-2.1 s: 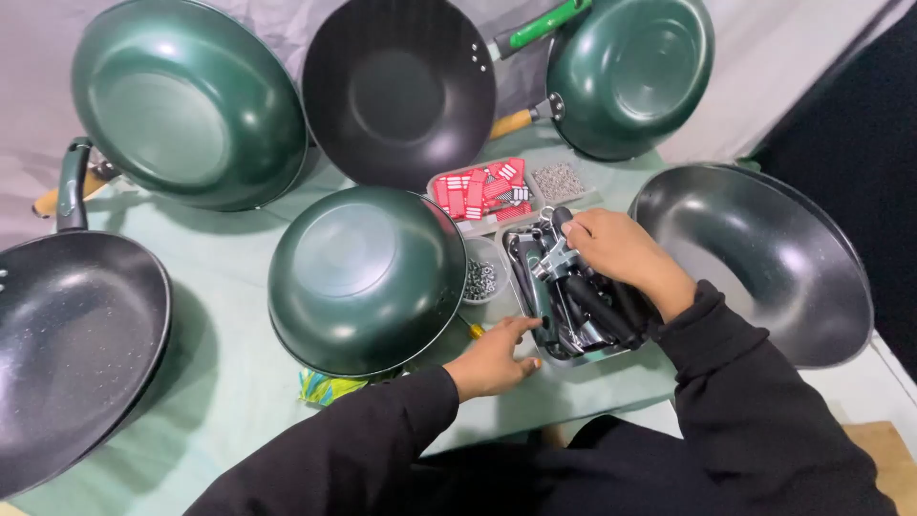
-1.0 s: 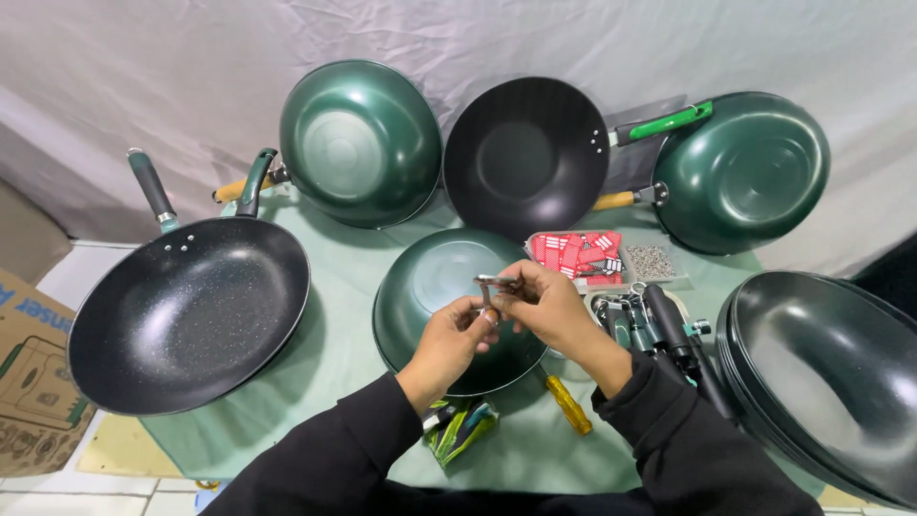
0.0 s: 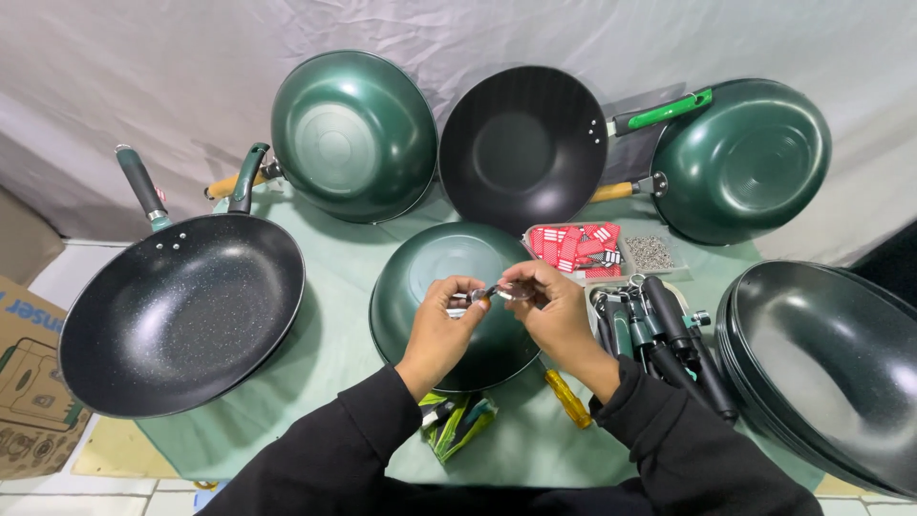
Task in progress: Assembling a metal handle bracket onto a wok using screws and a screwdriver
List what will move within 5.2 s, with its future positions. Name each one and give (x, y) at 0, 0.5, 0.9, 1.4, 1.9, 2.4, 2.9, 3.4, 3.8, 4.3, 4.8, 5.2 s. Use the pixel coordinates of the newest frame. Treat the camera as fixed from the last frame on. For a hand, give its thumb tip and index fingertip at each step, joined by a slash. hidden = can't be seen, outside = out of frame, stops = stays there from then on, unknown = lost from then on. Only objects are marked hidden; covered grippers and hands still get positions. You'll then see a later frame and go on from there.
metal handle bracket: (486, 294) (498, 288) (496, 292) (479, 301) (481, 301) (488, 296) (485, 300) (492, 339) (517, 316) (567, 295) (565, 292) (546, 288)
left hand: (482, 303)/(482, 290) (499, 317)/(502, 330) (505, 323)/(495, 317) (473, 299)/(468, 280) (485, 309)/(479, 281) (477, 304)/(481, 298) (479, 307)/(481, 307) (481, 319)/(483, 319) (488, 310)/(493, 315) (527, 402)/(520, 406) (530, 430)/(505, 387) (495, 369)/(503, 401)
right hand: (506, 288)/(503, 280) (501, 289)/(504, 276) (506, 288)/(511, 286) (474, 324)/(481, 318) (488, 309)/(480, 311) (486, 302)/(482, 306) (498, 296)/(488, 307) (514, 318)/(477, 301) (530, 327)/(530, 313) (562, 289)/(560, 292) (557, 288)/(555, 298) (541, 289)/(538, 299)

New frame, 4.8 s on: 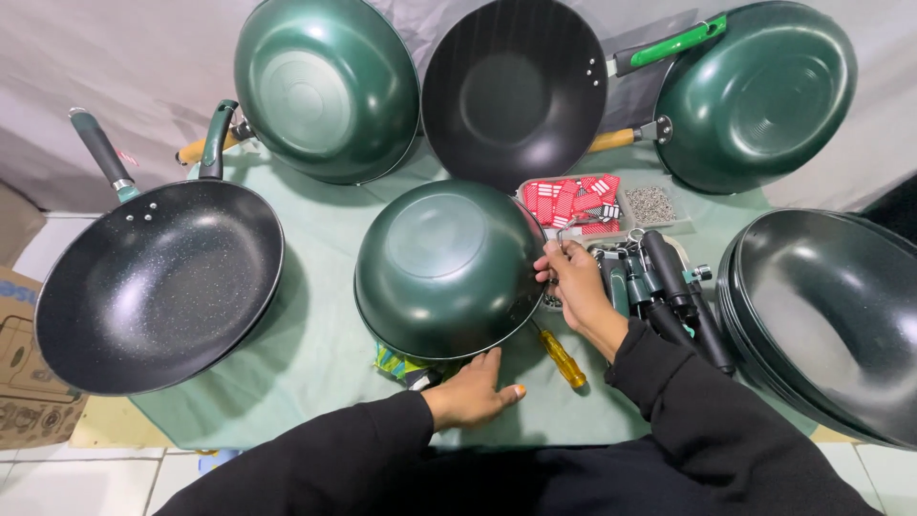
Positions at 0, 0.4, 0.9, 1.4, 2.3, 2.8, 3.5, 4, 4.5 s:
green wok without handle: (450, 269) (434, 267) (425, 260) (418, 261) (415, 254) (414, 253) (425, 253) (417, 252) (428, 251)
metal handle bracket: (559, 248) (538, 245) (530, 228) (516, 235) (482, 287) (477, 289) (470, 301) (509, 262) (477, 299)
left hand: (523, 390)/(498, 347) (485, 330)/(496, 361) (473, 301)/(502, 308) (462, 294)/(498, 293) (482, 289)/(487, 287) (479, 293)/(474, 281) (453, 312)/(480, 317) (437, 305)/(464, 299) (473, 315)/(478, 307)
right hand: (551, 244)/(548, 254) (532, 246)/(529, 257) (517, 241)/(519, 250) (506, 254)/(512, 258) (483, 313)/(512, 313) (491, 331)/(483, 303) (486, 338)/(489, 323) (510, 297)/(518, 283) (482, 340)/(490, 326)

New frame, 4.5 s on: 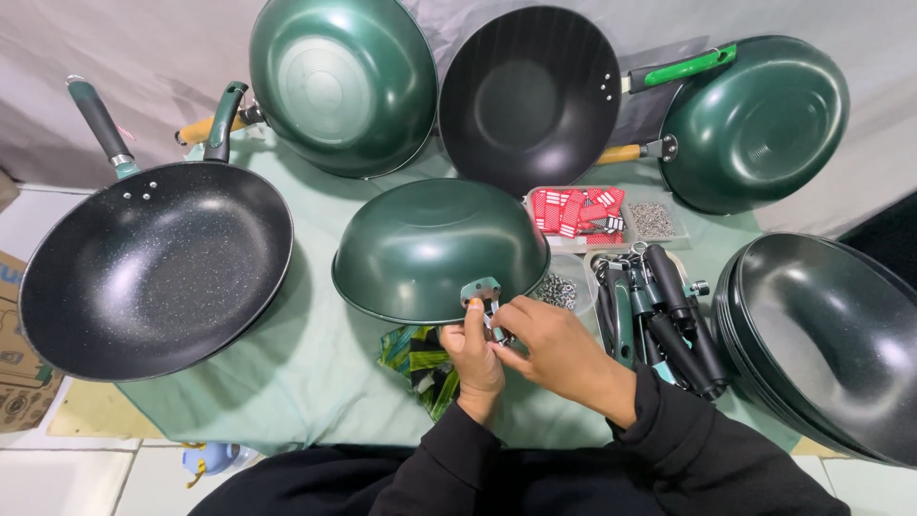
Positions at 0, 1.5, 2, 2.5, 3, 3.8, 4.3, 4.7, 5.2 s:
metal handle bracket: (484, 302) (500, 287) (486, 309) (516, 274) (483, 309) (512, 275) (487, 302) (483, 309) (484, 309)
left hand: (476, 318)/(480, 310) (442, 304)/(478, 300) (448, 298)/(487, 321) (447, 306)/(478, 294) (441, 299)/(482, 311) (441, 299)/(483, 301) (446, 306)/(480, 312) (448, 294)/(487, 324) (451, 296)/(492, 316)
right hand: (493, 343)/(502, 330) (508, 328)/(508, 312) (497, 350)/(500, 338) (519, 314)/(523, 299) (494, 349)/(500, 336) (509, 313)/(515, 300) (490, 337)/(497, 326) (491, 349)/(500, 337) (496, 351)/(501, 340)

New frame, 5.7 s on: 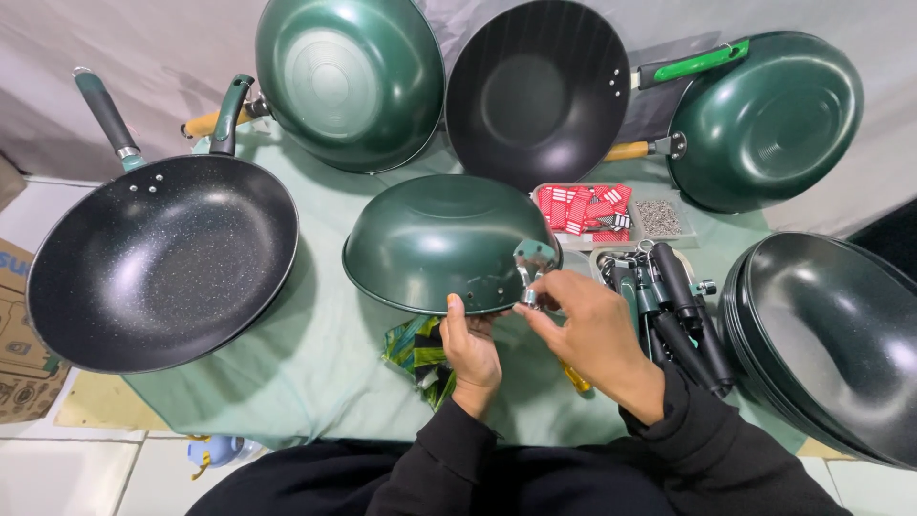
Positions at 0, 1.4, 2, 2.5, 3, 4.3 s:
metal handle bracket: (532, 268) (490, 306) (522, 270) (490, 304) stops
left hand: (452, 298)/(484, 293) (452, 290)/(494, 312) (453, 299)/(486, 291) (454, 288)/(490, 319) stops
right hand: (523, 306)/(533, 296) (500, 346)/(510, 337) (518, 310)/(526, 295) (501, 347)/(512, 338) stops

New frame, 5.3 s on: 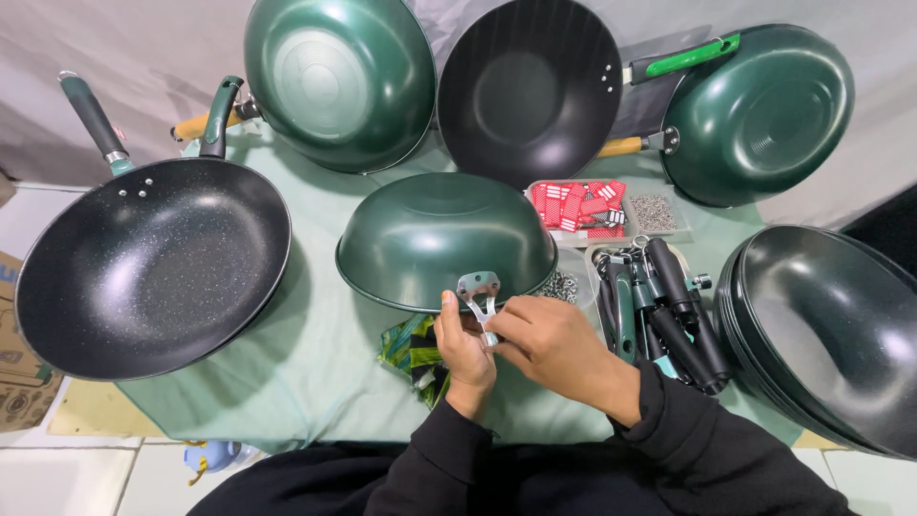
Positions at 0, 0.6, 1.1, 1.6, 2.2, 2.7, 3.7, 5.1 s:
metal handle bracket: (481, 301) (483, 304) (505, 272) (486, 299) stops
left hand: (449, 289)/(480, 308) (449, 289)/(483, 306) (446, 292)/(483, 291) (465, 291)/(487, 299) (489, 294)/(490, 291) (493, 292)/(489, 287) (497, 288)/(489, 282) (494, 297)/(487, 290)
right hand: (491, 341)/(497, 332) (494, 345)/(500, 337) (511, 312)/(515, 302) (497, 339)/(499, 331) stops

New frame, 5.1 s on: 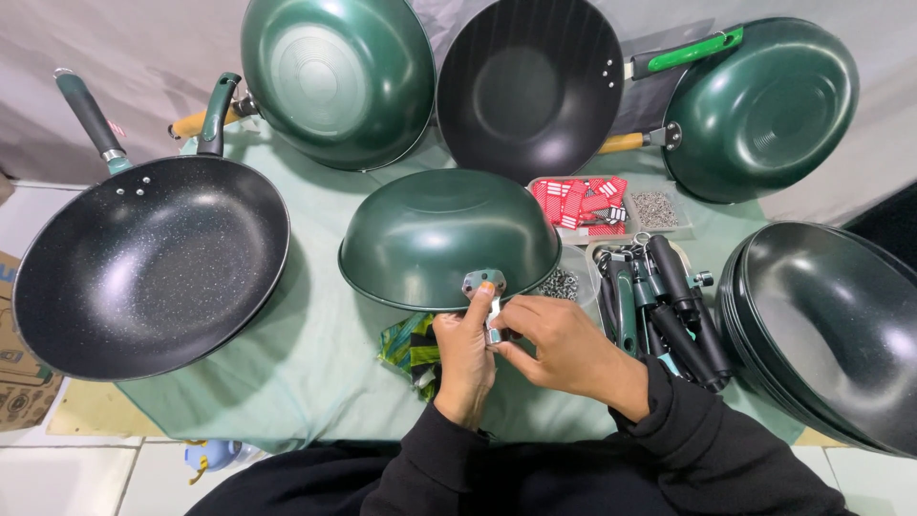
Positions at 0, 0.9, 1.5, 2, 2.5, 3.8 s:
metal handle bracket: (487, 300) (488, 299) (481, 297) (463, 291) stops
left hand: (494, 295)/(486, 287) (499, 290)/(492, 280) (486, 287)/(477, 278) (466, 280)/(461, 276) stops
right hand: (497, 341)/(500, 332) (502, 341)/(504, 332) (565, 263)/(561, 256) (595, 150)/(591, 148) (559, 267)/(555, 266) (554, 272)/(556, 272)

